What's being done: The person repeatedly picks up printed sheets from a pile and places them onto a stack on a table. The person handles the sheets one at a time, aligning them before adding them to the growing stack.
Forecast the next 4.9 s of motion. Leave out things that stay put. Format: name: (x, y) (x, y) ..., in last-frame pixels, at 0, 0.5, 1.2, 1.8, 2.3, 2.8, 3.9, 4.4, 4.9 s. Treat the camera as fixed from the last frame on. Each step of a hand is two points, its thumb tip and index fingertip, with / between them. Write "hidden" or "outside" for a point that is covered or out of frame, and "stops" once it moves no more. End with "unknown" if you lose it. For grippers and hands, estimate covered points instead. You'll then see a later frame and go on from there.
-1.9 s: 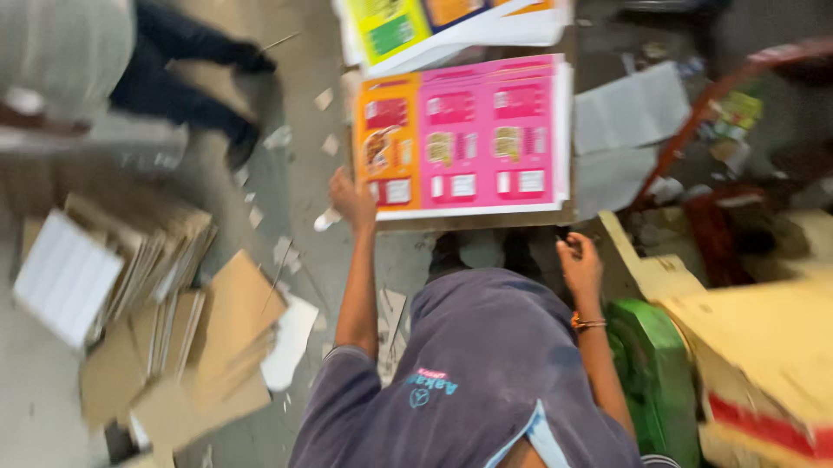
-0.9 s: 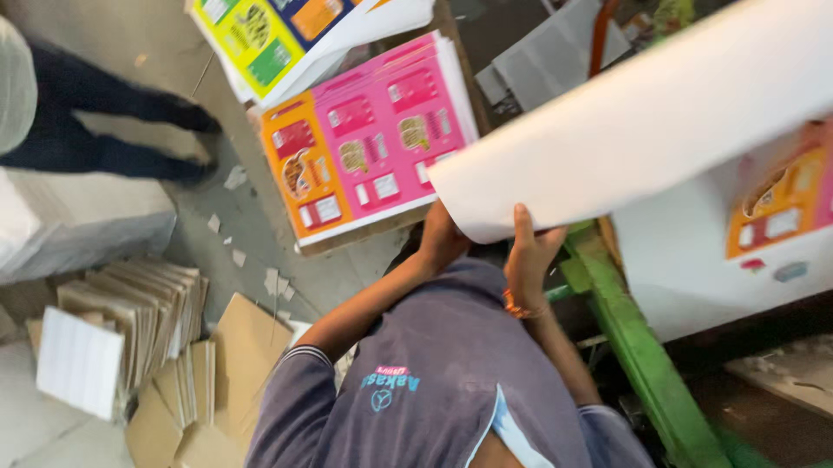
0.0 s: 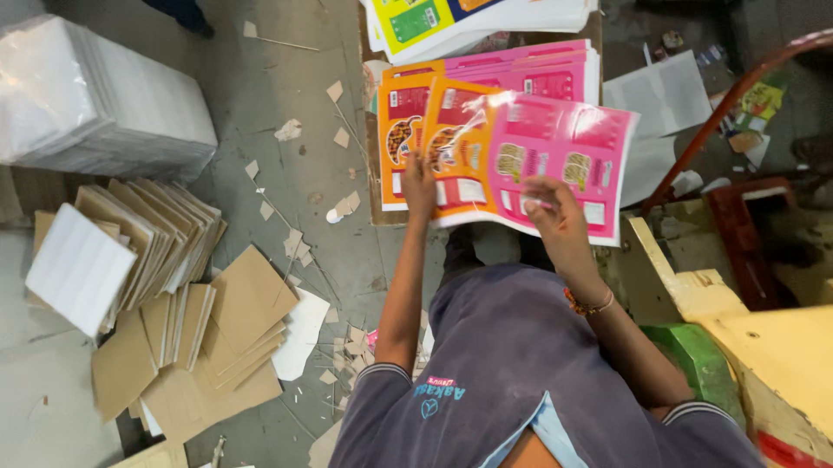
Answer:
pink and orange printed sheet: (527, 159) (486, 130) (478, 109) (478, 109) hidden hidden hidden hidden hidden
pink and orange printed sheet: hidden hidden outside (616, 170) (543, 103) (602, 117) (602, 117) hidden hidden
pink and orange printed sheet: hidden hidden outside hidden hidden hidden (640, 171) (495, 130) (492, 130)
left hand: (426, 151)/(420, 140) (400, 148)/(389, 136) (599, 234)/(617, 214) (435, 153)/(437, 143) (416, 145)/(374, 109) (407, 220)/(394, 177) (527, 167)/(518, 145) (409, 143)/(380, 119) (548, 86)/(535, 52)
right hand: (527, 204)/(529, 181) (611, 247)/(618, 232) (816, 226)/outside (623, 237)/(642, 238) (558, 194)/(578, 199) (550, 202)/(596, 158) (624, 274)/(617, 266) (572, 173)/(590, 171) (539, 203)/(523, 218)

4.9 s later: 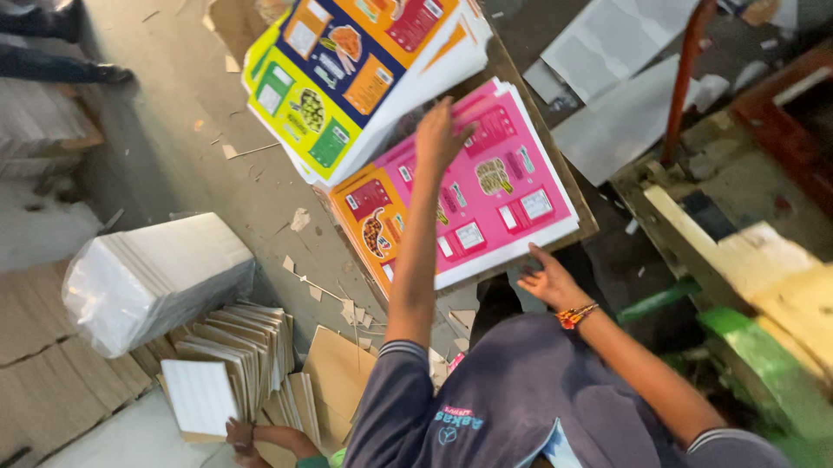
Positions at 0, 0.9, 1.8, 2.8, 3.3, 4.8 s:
pink and orange printed sheet: hidden outside (448, 198) (449, 200) (449, 200) hidden
pink and orange printed sheet: hidden hidden hidden hidden outside (428, 212)
left hand: (482, 128)/(452, 99) (678, 274)/(670, 232) (367, 220)/(317, 217) (388, 277)/(421, 255) (392, 265)/(432, 254) (455, 177)/(423, 157)
right hand: (534, 234)/(532, 241) outside (534, 205)/(543, 205) (374, 188)/(377, 144) outside (557, 227)/(550, 241)

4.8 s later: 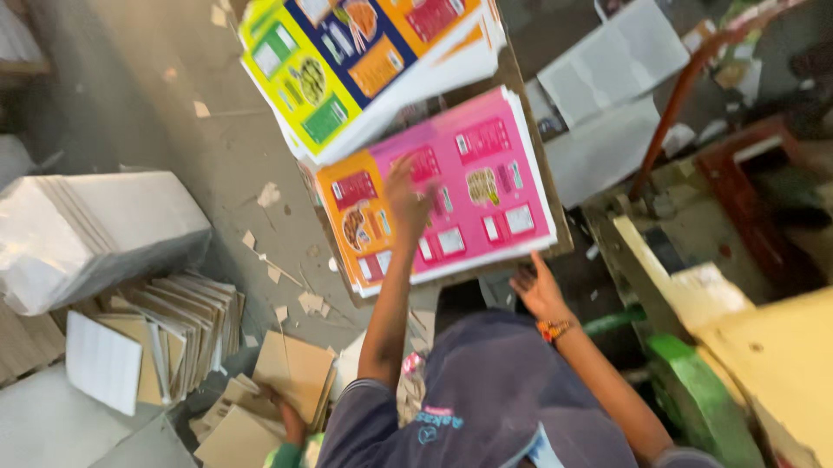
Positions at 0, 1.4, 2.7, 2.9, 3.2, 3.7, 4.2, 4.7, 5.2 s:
pink and orange printed sheet: hidden (575, 221) (433, 194) (433, 194) (433, 194) (433, 194) (433, 194) hidden hidden
pink and orange printed sheet: hidden outside hidden hidden outside (738, 229) (450, 204) (438, 191) (432, 191)
left hand: (444, 172)/(416, 146) (448, 226)/(427, 205) (370, 277)/(351, 253) (373, 274)/(354, 248) (428, 268)/(380, 231) (562, 262)/(562, 233) (355, 220)/(334, 203) (369, 219)/(323, 220) (377, 224)/(328, 221)
right hand: (533, 237)/(522, 250) (642, 268)/(620, 271) (532, 224)/(556, 195) (545, 292)/(557, 258) outside (599, 271)/(598, 245) (519, 221)/(555, 185) (515, 215)/(548, 187) (533, 239)/(559, 214)

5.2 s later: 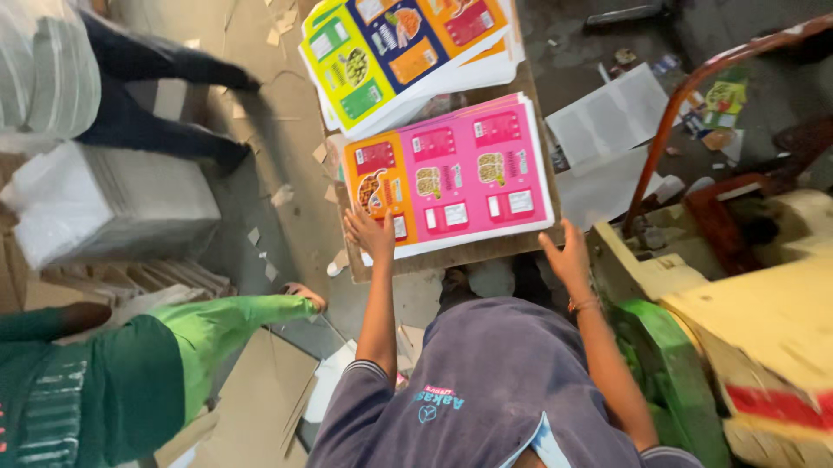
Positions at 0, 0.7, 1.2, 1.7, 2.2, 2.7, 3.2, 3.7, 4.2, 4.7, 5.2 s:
pink and orange printed sheet: hidden (818, 271) hidden hidden hidden outside (567, 204) (493, 201) (481, 199) stops
left hand: (392, 202)/(348, 191) (454, 241)/(453, 218) (455, 240)/(453, 218) (470, 240)/(463, 224) (555, 253)/(552, 249) (682, 291)/(671, 251) (438, 199)/(435, 194) (377, 188)/(357, 173) (374, 191)/(344, 180) (369, 185)/(335, 169) (587, 261)/(594, 230)
right hand: (535, 231)/(560, 211) (511, 271)/(524, 249) (509, 275)/(520, 253) (529, 266)/(546, 245) (593, 338)/(613, 300) outside (654, 294)/(639, 275) (558, 203)/(570, 196) (532, 222)/(555, 213) (543, 281)/(562, 248) (771, 278)/(813, 293)

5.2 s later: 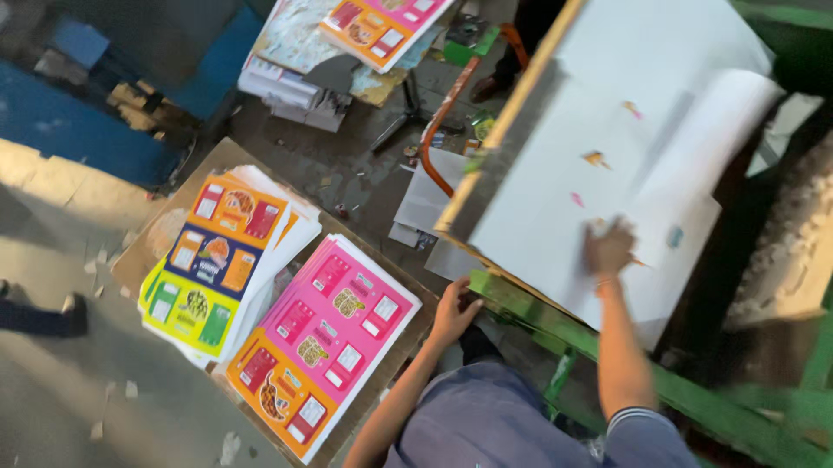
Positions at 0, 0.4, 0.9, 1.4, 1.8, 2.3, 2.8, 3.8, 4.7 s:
pink and orange printed sheet: (683, 175) (453, 237) (383, 316) (389, 365) (352, 326) (338, 324) (329, 324) stops
left hand: (480, 300)/(466, 275) (432, 289)/(427, 278) (337, 373)/(342, 360) outside/(338, 433) (311, 394)/(288, 394) (349, 395)/(289, 412) (345, 417)/(302, 399) (362, 386)/(318, 387) (510, 312)/(494, 286)
right hand: (588, 217)/(619, 206) (516, 288)/(516, 279) (427, 261)/(425, 258) (474, 288)/(475, 274) (433, 268)/(437, 258) (419, 288)/(426, 259) (428, 287)/(435, 267) (455, 323)/(460, 294) (652, 174)/(689, 159)

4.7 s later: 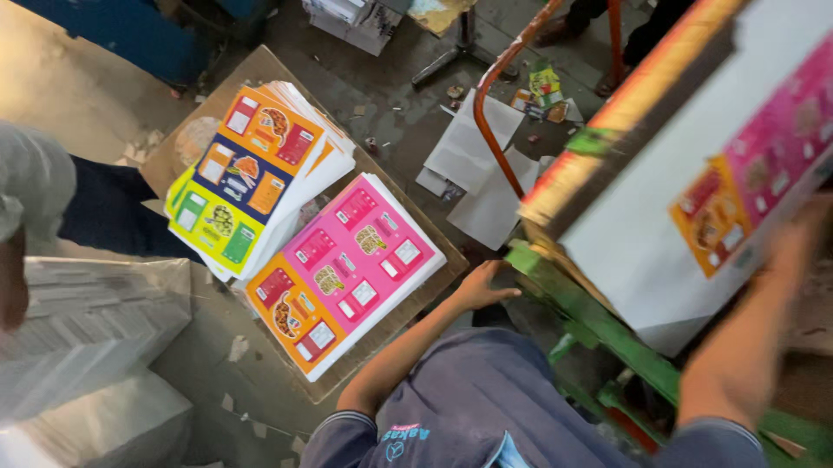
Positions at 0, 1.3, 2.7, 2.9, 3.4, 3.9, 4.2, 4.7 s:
pink and orange printed sheet: (761, 162) (332, 270) stops
pink and orange printed sheet: hidden hidden (544, 201) (459, 219) (425, 307) (414, 319) (396, 338) (383, 314)
left hand: (520, 290)/(510, 260) (283, 306)/(247, 312) (499, 265)/(489, 239) (408, 273)/(404, 260) (370, 335)/(382, 336) (330, 394)/(338, 363) (320, 403)/(339, 382) (311, 380)/(310, 369)
right hand: (713, 177)/(760, 167) (409, 249)/(425, 235) (495, 283)/(503, 260) (473, 292)/(488, 263) (494, 221)/(465, 225) (478, 250)/(475, 241) (466, 247)/(460, 242) (457, 231)/(443, 243)

